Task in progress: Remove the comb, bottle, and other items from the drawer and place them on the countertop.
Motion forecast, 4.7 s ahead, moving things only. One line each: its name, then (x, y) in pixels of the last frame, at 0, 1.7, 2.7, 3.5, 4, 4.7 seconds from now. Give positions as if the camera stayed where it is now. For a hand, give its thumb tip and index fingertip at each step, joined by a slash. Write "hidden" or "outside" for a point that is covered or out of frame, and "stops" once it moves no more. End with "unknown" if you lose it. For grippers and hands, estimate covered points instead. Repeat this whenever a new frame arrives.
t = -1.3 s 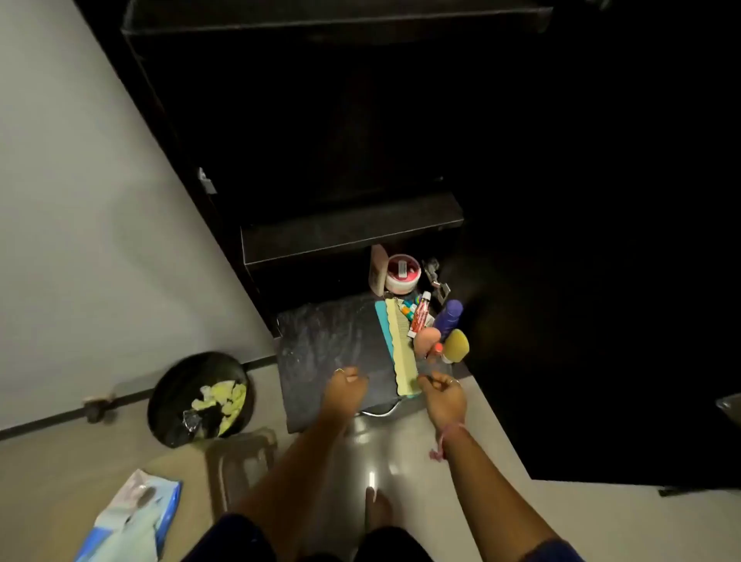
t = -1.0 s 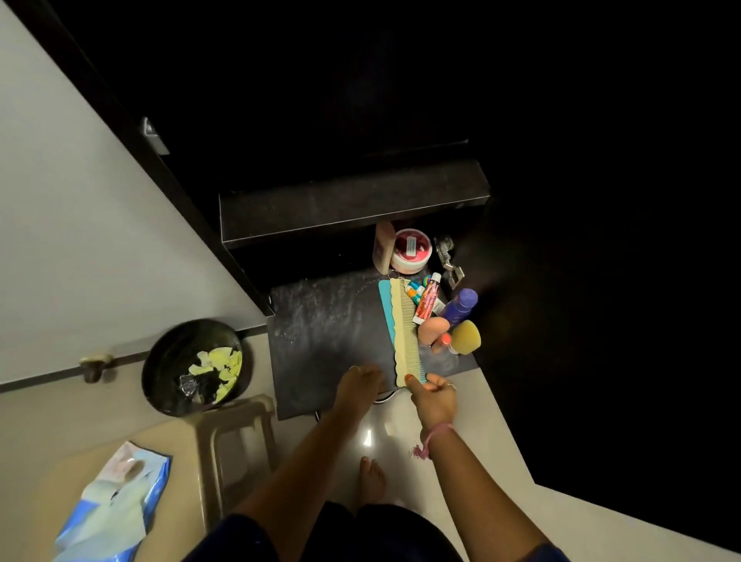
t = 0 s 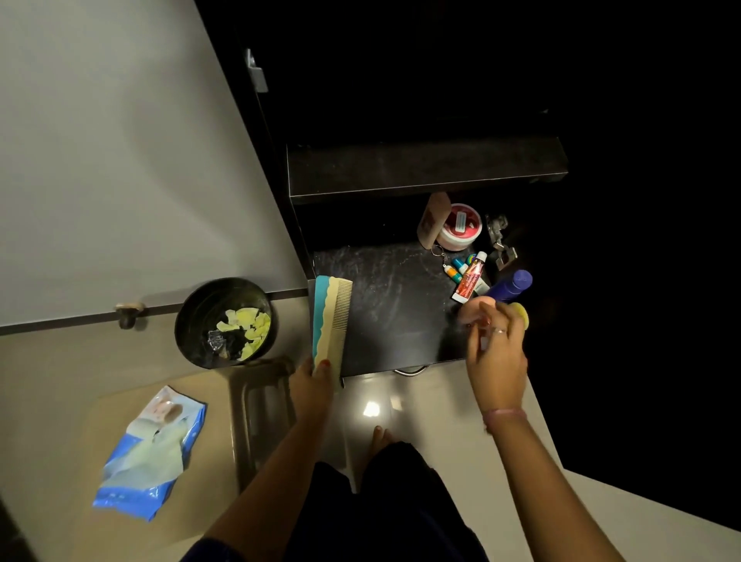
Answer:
peach cosmetic tube: (476, 311) (358, 352) stops
yellow cosmetic tube: (520, 315) (520, 315) (511, 316) (412, 315) (366, 329) (361, 330)
small orange-capped bottle: (484, 322) (484, 322) (489, 321) (368, 297) (351, 308) (354, 313)
left hand: (326, 359)/(316, 355) (362, 408)/(361, 409) (490, 321)/(481, 307) (370, 303)/(368, 300) (353, 317)/(355, 309) (338, 302)/(343, 292)
right hand: (474, 329)/(485, 307) (353, 350)/(360, 334) (515, 320)/(526, 317) (420, 321)/(419, 306) (377, 325)/(365, 316) (453, 312)/(453, 297)

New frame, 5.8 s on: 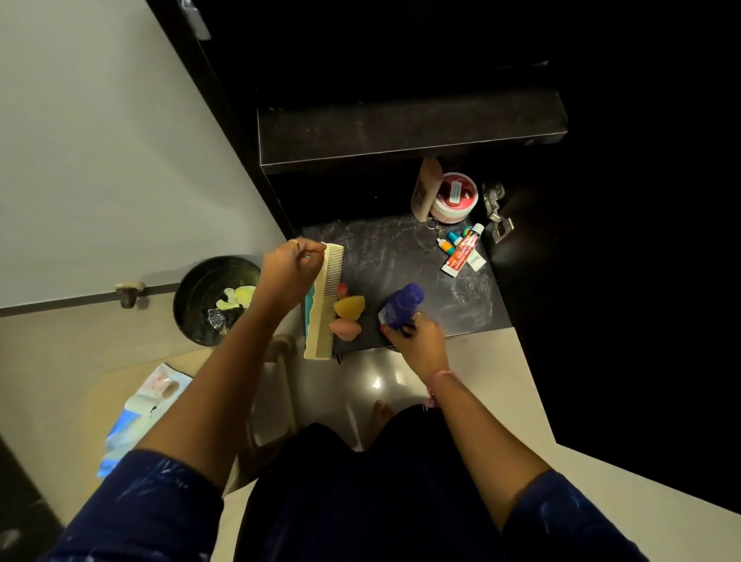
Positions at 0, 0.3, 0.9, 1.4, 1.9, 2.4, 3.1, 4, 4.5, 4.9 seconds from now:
blue lotion bottle: (401, 307) (377, 316) stops
pink lotion bottle: (426, 190) (426, 190) (426, 190) (430, 187) (404, 201) (370, 245) (350, 236) (360, 222) (355, 219) (356, 217)
round red and white jar: (454, 197) (454, 197) (454, 197) (463, 186) (449, 191) (362, 203) (320, 207) stops
left hand: (318, 250)/(322, 255) (303, 256)/(310, 260) (371, 232)/(364, 206) (445, 195)/(432, 209) (413, 217)/(406, 201) (380, 259)/(369, 222) (355, 253)/(351, 208) (352, 225)/(347, 198) (346, 218)/(334, 207) (392, 234)/(385, 212)
right hand: (384, 329)/(393, 321) (368, 334)/(375, 316) (443, 303)/(446, 282) (445, 211)/(459, 198) (434, 209)/(453, 205) (364, 230)/(375, 218) (339, 204)/(341, 197) (363, 236)/(365, 221) (366, 237)/(366, 221) (466, 242)/(474, 244)

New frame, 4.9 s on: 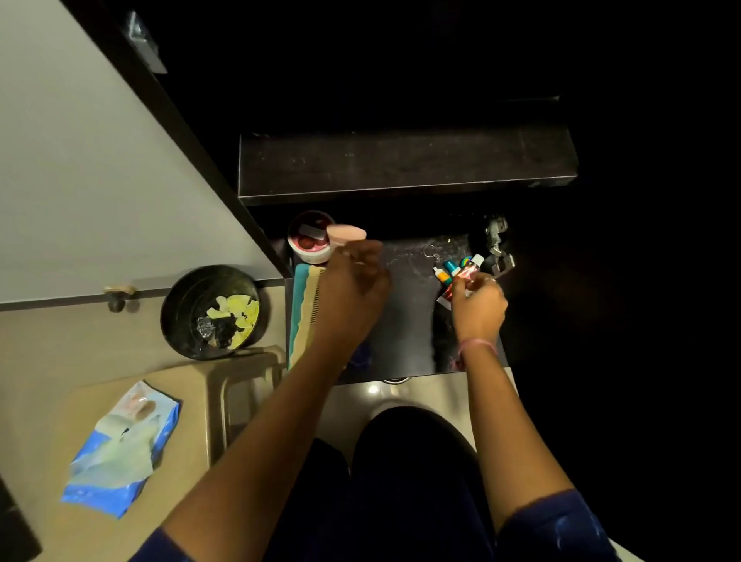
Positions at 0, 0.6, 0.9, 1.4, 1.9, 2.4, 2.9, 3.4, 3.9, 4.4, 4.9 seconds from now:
red and white tube: (464, 277) (459, 280) (406, 279) (290, 280) (307, 301) (308, 307) stops
bunch of small teal tubes: (447, 272) (447, 272) (447, 272) (447, 272) (444, 277) (434, 287) (389, 297) (341, 296) stops
small blue balm jar: hidden (469, 264) (469, 264) (469, 264) (469, 264) (469, 264) (469, 264) (469, 264) (459, 265) (449, 265) (361, 290)
left hand: (381, 272)/(374, 247) (440, 285)/(436, 281) (412, 280)/(412, 274) (298, 280)/(301, 279) (305, 296)/(300, 303) (306, 303)/(300, 308) (299, 306)/(294, 309) (303, 309)/(300, 314) (292, 308)/(298, 317) (283, 311)/(289, 319) (280, 320)/(288, 328)
right hand: (462, 277)/(471, 278) (448, 301)/(451, 296) (404, 323)/(401, 309) (446, 279)/(468, 265) (439, 290)/(467, 274) (415, 304)/(449, 284) (372, 306)/(380, 305) (336, 300)/(336, 297) (471, 269)/(471, 257) (443, 276)/(461, 262) (358, 301)/(363, 287)

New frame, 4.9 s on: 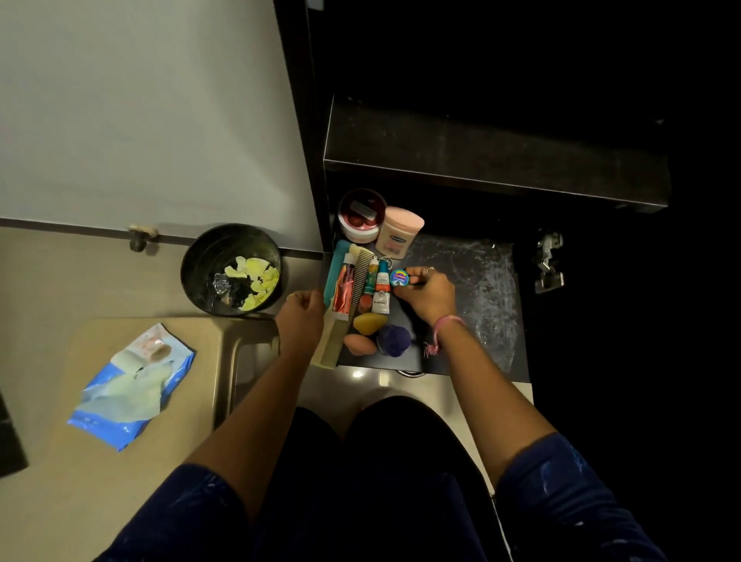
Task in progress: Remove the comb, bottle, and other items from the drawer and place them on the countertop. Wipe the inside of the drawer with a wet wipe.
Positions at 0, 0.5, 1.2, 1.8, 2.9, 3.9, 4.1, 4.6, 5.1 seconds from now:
white wet wipe: (124, 395) (124, 395) (124, 395) (130, 394) (101, 416) (294, 446) (396, 464) (506, 418) (513, 268)
left hand: (315, 291)/(321, 301) (313, 295)/(320, 309) (136, 368)/(158, 376) (58, 428)/(43, 450) (43, 407)/(59, 396) (235, 444)/(244, 428) (368, 464)/(373, 459) (457, 419)/(463, 405) (414, 403)/(424, 402)
right hand: (396, 288)/(403, 276) (420, 284)/(417, 276) (209, 313)/(194, 302) (122, 404)/(143, 391) (70, 412)/(70, 416) (285, 500)/(297, 451) (425, 515)/(407, 481) (537, 444)/(532, 412) (537, 281)/(527, 254)

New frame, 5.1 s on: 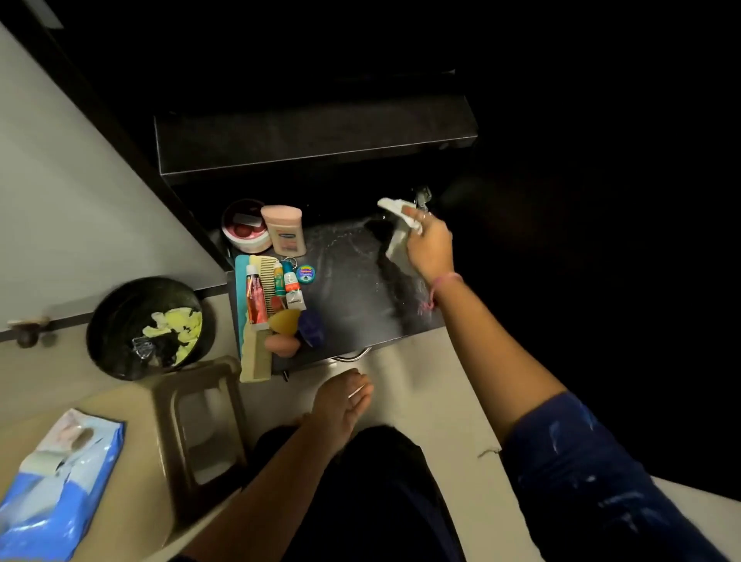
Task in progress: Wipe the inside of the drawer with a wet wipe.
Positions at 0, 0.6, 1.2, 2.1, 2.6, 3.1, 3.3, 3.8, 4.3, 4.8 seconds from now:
white wet wipe: (399, 229) (389, 214) (436, 323) (409, 302) (399, 240) (436, 315) (413, 286) (364, 232) (406, 327) (361, 214)
left hand: (354, 379)/(362, 375) (358, 357)/(368, 359) (344, 359)/(353, 357) (340, 358)/(350, 359) (339, 362)/(351, 360) (346, 356)/(358, 356) (348, 356)/(359, 356) (344, 357)/(355, 358) stops
right hand: (417, 232)/(403, 213) (409, 242)/(396, 209) (452, 340)/(441, 313) (425, 328)/(410, 305) (412, 248)/(404, 234) (438, 334)/(436, 330) (430, 269)/(429, 269) (376, 243)/(362, 221) (413, 353)/(405, 334) (380, 205)/(380, 210)

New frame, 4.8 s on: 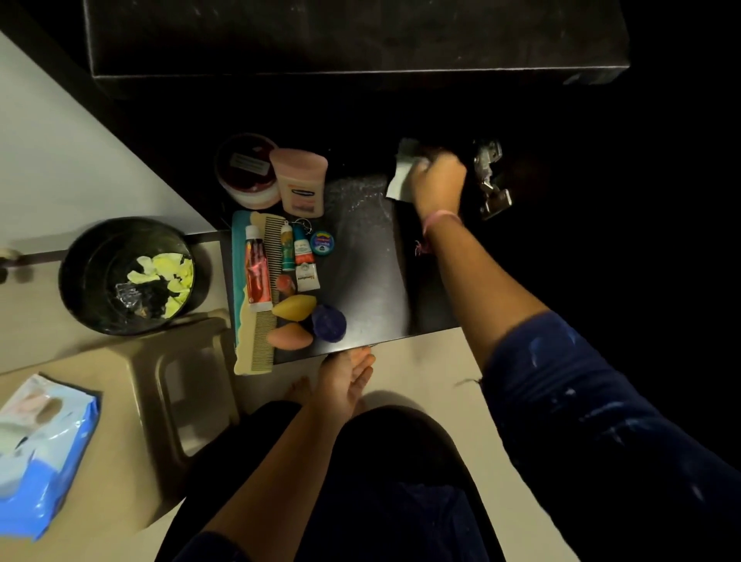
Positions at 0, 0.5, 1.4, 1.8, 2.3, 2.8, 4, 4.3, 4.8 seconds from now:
white wet wipe: (405, 172) (381, 191) (376, 170) (366, 196) (402, 328) hidden (382, 209) (338, 193) (363, 347)
right hand: (428, 160)/(424, 166) (408, 232)/(379, 188) (377, 150)/(375, 142) (380, 230)/(356, 208) (442, 320)/(414, 305) (343, 168)/(340, 163) (401, 204)/(386, 190) (363, 206)/(340, 196) (383, 356)/(356, 349)

